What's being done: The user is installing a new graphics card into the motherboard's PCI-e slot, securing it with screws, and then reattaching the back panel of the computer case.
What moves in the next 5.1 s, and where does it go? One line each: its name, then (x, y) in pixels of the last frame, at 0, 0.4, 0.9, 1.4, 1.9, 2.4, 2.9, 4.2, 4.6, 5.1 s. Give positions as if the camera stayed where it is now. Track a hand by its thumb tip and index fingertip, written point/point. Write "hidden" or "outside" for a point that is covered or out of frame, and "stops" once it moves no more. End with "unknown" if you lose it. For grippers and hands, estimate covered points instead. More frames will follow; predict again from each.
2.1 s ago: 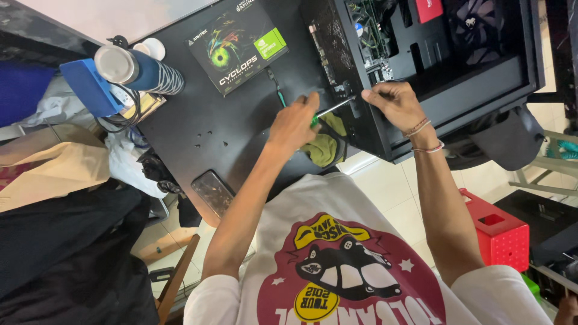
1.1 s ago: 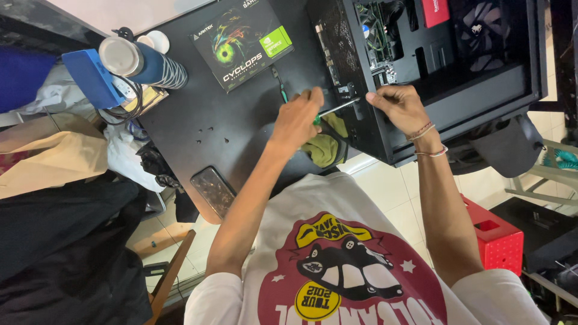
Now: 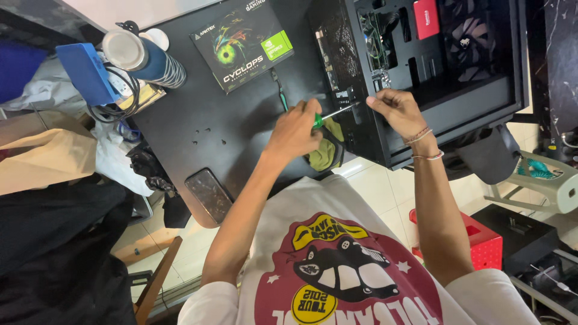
left hand: (315, 135)/(316, 114) (301, 128)/(315, 112) (322, 117)/(331, 109) (296, 129)/(289, 124) (298, 136)/(291, 122) (303, 142)/(299, 122) (310, 140)/(302, 136) (299, 140)/(301, 129) (299, 141)/(298, 128) (300, 144)/(297, 128)
right hand: (369, 98)/(374, 107) (382, 82)/(392, 79) (326, 114)/(324, 121) (332, 108)/(325, 109) (334, 110)/(329, 113) (335, 109)/(329, 111) (336, 111)/(331, 108) (339, 107)/(333, 111) (340, 109)/(335, 108) (350, 107)/(338, 105)

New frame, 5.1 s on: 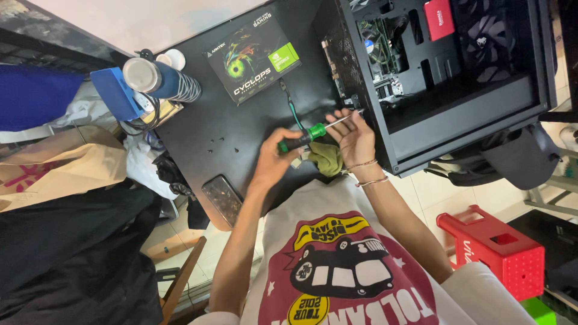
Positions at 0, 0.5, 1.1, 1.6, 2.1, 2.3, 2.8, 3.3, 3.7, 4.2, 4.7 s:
green and black screwdriver: (320, 130) (323, 129) (323, 124) (319, 121) (318, 120) (304, 130) (298, 141) (299, 140) (305, 137) (320, 124) (320, 125)
left hand: (304, 151)/(299, 135) (299, 139)/(292, 122) (308, 139)/(295, 126) (296, 132)/(295, 142) (294, 132)/(294, 131) (281, 133)/(278, 139) (272, 144)/(266, 147) (274, 145)/(267, 145) (281, 148)/(271, 143) (296, 142)/(289, 141) (296, 142)/(291, 143)
right hand: (355, 112)/(344, 110) (330, 119)/(328, 127) (331, 122)/(330, 125) (331, 115)/(328, 119) (338, 112)/(329, 113) (358, 125)/(344, 125) (364, 124)/(355, 123) (363, 125)/(356, 124) (357, 123)/(348, 124) (354, 111)/(348, 109) (354, 112)/(352, 105)

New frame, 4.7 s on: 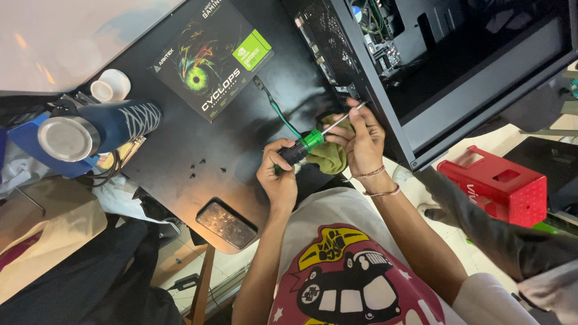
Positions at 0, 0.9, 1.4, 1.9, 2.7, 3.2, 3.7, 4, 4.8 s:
green and black screwdriver: (317, 137) (318, 138) (318, 138) (314, 132) (319, 137) (338, 132) (341, 131) (342, 133) (347, 137)
left hand: (292, 163)/(287, 171) (295, 164)/(290, 173) (296, 165)/(288, 173) (290, 155)/(280, 138) (303, 164)/(290, 149) (315, 161)/(317, 141) (337, 155)/(326, 130) (338, 140)/(330, 141) (346, 148)/(338, 140)
right hand: (353, 111)/(349, 102) (355, 111)/(349, 100) (354, 111)/(348, 102) (356, 110)/(348, 102) (340, 115)/(329, 107) (375, 134)/(371, 130) (388, 108)/(399, 104) (387, 105)/(399, 104) (387, 102)/(397, 101)

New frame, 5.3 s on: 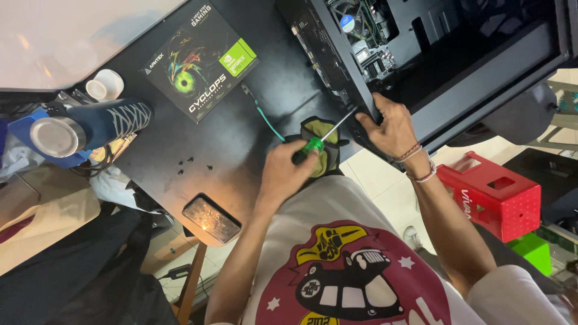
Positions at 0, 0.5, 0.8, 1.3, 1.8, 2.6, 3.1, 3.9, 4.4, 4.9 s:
green and black screwdriver: (317, 144) (311, 139) (310, 138) (303, 137) (304, 144) (307, 147) (313, 141) (313, 142) (313, 141) (311, 137)
left hand: (317, 155)/(313, 154) (306, 147)/(306, 136) (306, 155)/(306, 129) (287, 149)/(295, 132) (296, 158)/(299, 139) (299, 162)/(303, 143) (307, 156)/(309, 137) (303, 157)/(307, 138) (311, 154)/(315, 131) (315, 147)/(307, 138)
right hand: (359, 116)/(369, 115) (358, 117)/(369, 113) (358, 115)/(368, 112) (371, 95)/(364, 106) (358, 124)/(356, 95) (360, 123)/(362, 110) (357, 124)/(360, 111) (358, 123)/(359, 110) (359, 125)/(361, 114) (358, 123)/(362, 114)

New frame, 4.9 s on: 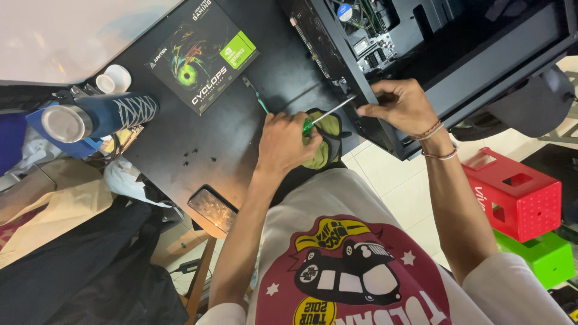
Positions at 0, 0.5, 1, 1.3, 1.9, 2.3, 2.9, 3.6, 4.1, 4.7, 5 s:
left hand: (313, 135)/(304, 126) (309, 134)/(304, 119) (313, 137)/(306, 120) (315, 128)/(305, 127) (311, 147)/(295, 115) (301, 142)/(286, 110) (283, 134)/(274, 123) (274, 124)/(277, 132) (290, 145)/(293, 141) (288, 138)/(288, 122) (290, 140)/(288, 127)
right hand: (354, 110)/(358, 100) (364, 95)/(365, 98) (354, 101)/(363, 95) (357, 103)/(366, 98) (359, 100)/(372, 102) (363, 107)/(376, 105) (361, 103)/(381, 108) (358, 102)/(379, 109) (359, 101)/(377, 110) (358, 100)/(375, 110) (359, 105)/(372, 108)

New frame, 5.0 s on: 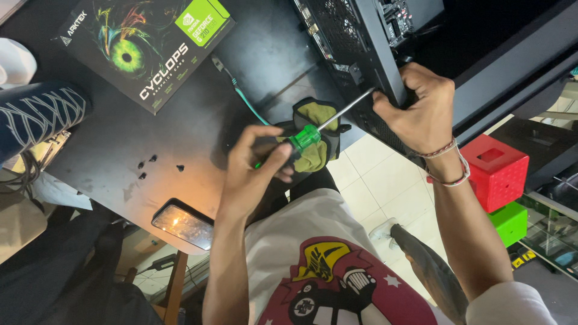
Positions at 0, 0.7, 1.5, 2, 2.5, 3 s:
left hand: (288, 151)/(282, 130) (303, 159)/(294, 133) (322, 145)/(296, 122) (315, 154)/(297, 124) (308, 146)/(298, 134) (296, 142)/(306, 142)
right hand: (378, 96)/(395, 101) (379, 92)/(393, 99) (378, 93)/(393, 102) (379, 93)/(391, 99) (379, 93)/(409, 105) (381, 94)/(398, 104)

